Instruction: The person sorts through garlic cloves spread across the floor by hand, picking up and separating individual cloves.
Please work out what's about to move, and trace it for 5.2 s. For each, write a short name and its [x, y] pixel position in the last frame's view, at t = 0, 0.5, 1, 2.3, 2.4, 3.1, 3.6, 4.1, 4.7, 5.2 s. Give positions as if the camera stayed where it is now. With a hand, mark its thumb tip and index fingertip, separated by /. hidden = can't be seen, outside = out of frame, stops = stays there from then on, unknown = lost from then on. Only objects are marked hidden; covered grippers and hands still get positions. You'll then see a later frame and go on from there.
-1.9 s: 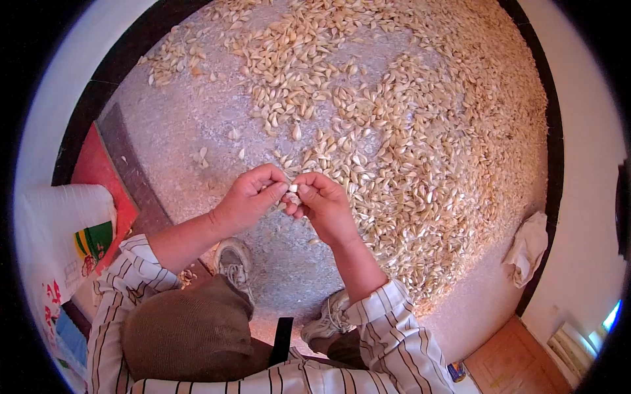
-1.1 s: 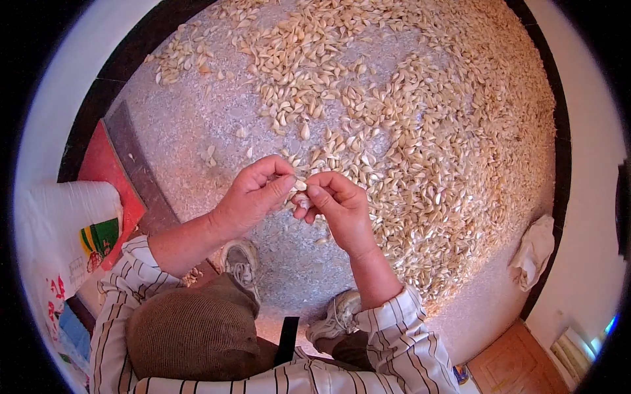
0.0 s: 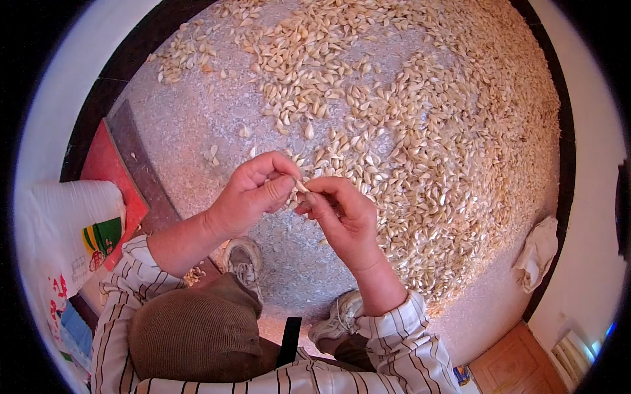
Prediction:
left hand: [289, 181]/[294, 180] [293, 185]/[292, 187] [296, 184]/[294, 186] [292, 180]/[294, 184] [291, 180]/[296, 182] [282, 190]/[292, 182] [288, 191]/[292, 184] [290, 191]/[288, 190] [288, 184]/[288, 195] [287, 182]/[291, 189]
right hand: [312, 195]/[309, 187] [310, 203]/[312, 196] [313, 202]/[316, 197] [312, 195]/[311, 197] [312, 195]/[311, 196] [315, 198]/[311, 187] [307, 199]/[310, 189] [311, 199]/[319, 195] [311, 200]/[313, 181] [323, 186]/[315, 182]

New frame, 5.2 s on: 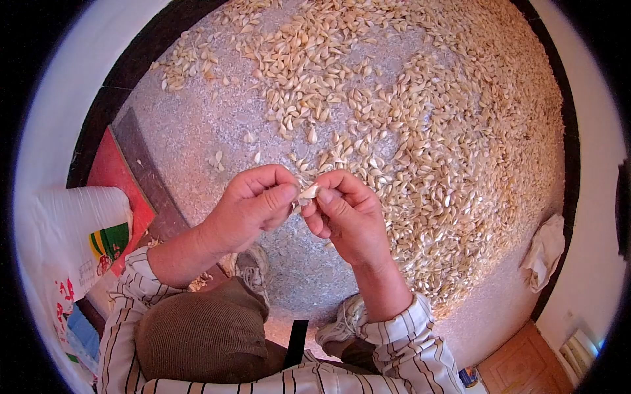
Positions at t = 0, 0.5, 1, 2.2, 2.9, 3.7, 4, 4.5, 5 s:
pale garlic clove: [309, 192] [331, 192] [350, 182] hidden hidden hidden hidden hidden hidden
left hand: [289, 187]/[294, 194] [291, 180]/[297, 180] [287, 183]/[285, 190] [282, 196]/[280, 199] [264, 179]/[262, 190] [262, 182]/[260, 192] [264, 184]/[262, 194] [265, 186]/[264, 196] unknown
right hand: [325, 190]/[317, 187] [339, 182]/[336, 180] [349, 183]/[349, 176] [291, 204]/[297, 197] [309, 234]/[307, 227] [404, 211]/[403, 202] [399, 204]/[398, 194] [414, 196]/[421, 192] [372, 203]/[371, 193]

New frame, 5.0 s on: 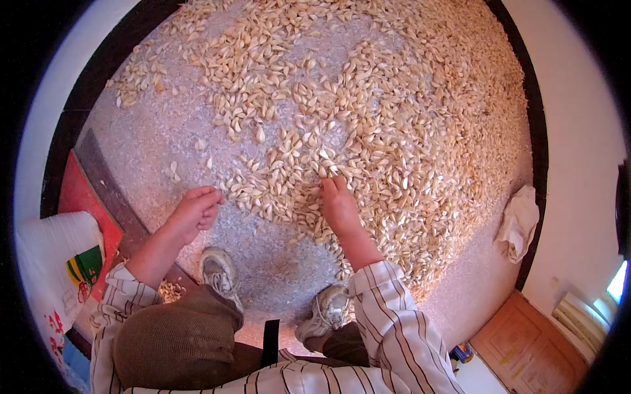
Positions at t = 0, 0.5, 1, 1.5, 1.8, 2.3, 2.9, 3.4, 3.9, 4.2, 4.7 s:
right hand: [327, 194]/[324, 185] [343, 184]/[346, 174] [327, 196]/[329, 183] [388, 158]/[401, 132] [414, 182]/[414, 163] [401, 125]/[415, 103] [348, 153]/[341, 141] [350, 138]/[349, 134] [348, 92]/[351, 89] [343, 73]/[344, 71] [331, 92]/[336, 87]

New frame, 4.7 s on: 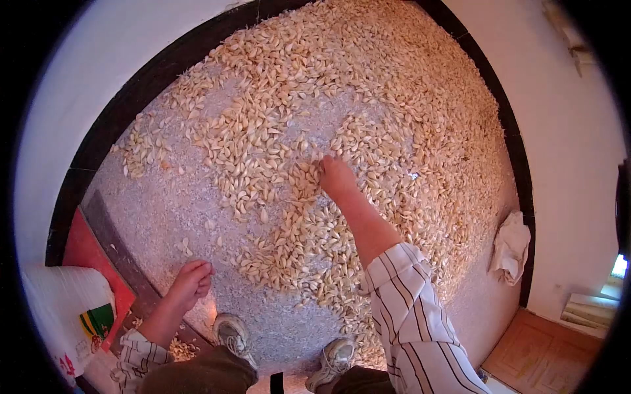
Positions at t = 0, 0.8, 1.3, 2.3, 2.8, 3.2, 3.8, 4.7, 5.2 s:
small white garlic clove: hidden [304, 140] [299, 139] [220, 253] hidden hidden hidden hidden hidden
left hand: [208, 266]/[209, 274] [211, 250]/[218, 260] [209, 256]/[215, 259] [217, 250]/[219, 259] [180, 198]/[182, 201] [192, 187]/[183, 185] [209, 165]/[210, 162] [211, 184]/[209, 171] [215, 177]/[214, 173]
right hand: [323, 171]/[327, 165] [299, 147]/[302, 140] [297, 148]/[305, 142] [218, 259]/[220, 251] [278, 202]/[280, 192] [282, 207]/[278, 192] [282, 230]/[276, 220] [259, 201]/[248, 187] [295, 208]/[294, 204]

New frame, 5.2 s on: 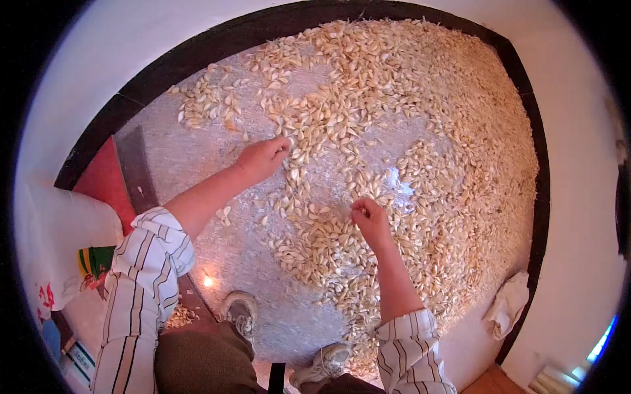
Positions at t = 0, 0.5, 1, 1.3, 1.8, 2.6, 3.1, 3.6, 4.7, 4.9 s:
left hand: [285, 157]/[284, 152] [280, 180]/[279, 177] [295, 211]/[294, 212] [304, 236]/[304, 243] [300, 225]/[303, 239] [295, 235]/[297, 243] [294, 237]/[295, 244] [291, 220]/[295, 232] [299, 223]/[296, 237] [297, 227]/[291, 241]
right hand: [353, 212]/[353, 208] [337, 217]/[333, 209] [339, 220]/[342, 217] [318, 238]/[321, 232] [306, 235]/[309, 230] [350, 211]/[352, 198] [352, 209]/[353, 201] [300, 235]/[304, 228] [358, 212]/[359, 205] [375, 210]/[376, 206]

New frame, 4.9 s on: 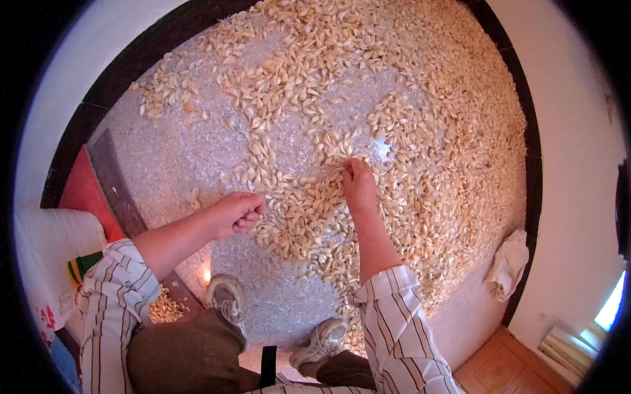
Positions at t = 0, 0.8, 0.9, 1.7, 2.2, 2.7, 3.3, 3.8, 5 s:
handful of small garlic cloves and scraps: hidden hidden hidden [245, 220] [255, 213] [250, 217] [258, 212] hidden hidden
left hand: [263, 197]/[258, 213] [264, 200]/[260, 215] [262, 202]/[259, 216] [265, 199]/[261, 214] [268, 194]/[270, 205] [268, 204]/[267, 211] [271, 200]/[272, 212] [268, 199]/[264, 213] [271, 204]/[269, 216]
right hand: [348, 170]/[348, 166] [337, 164]/[345, 161] [338, 164]/[345, 159] [329, 183]/[331, 180] [295, 194]/[297, 186] [355, 166]/[360, 162] [308, 193]/[311, 188] [367, 178]/[370, 173] [384, 171]/[386, 167]

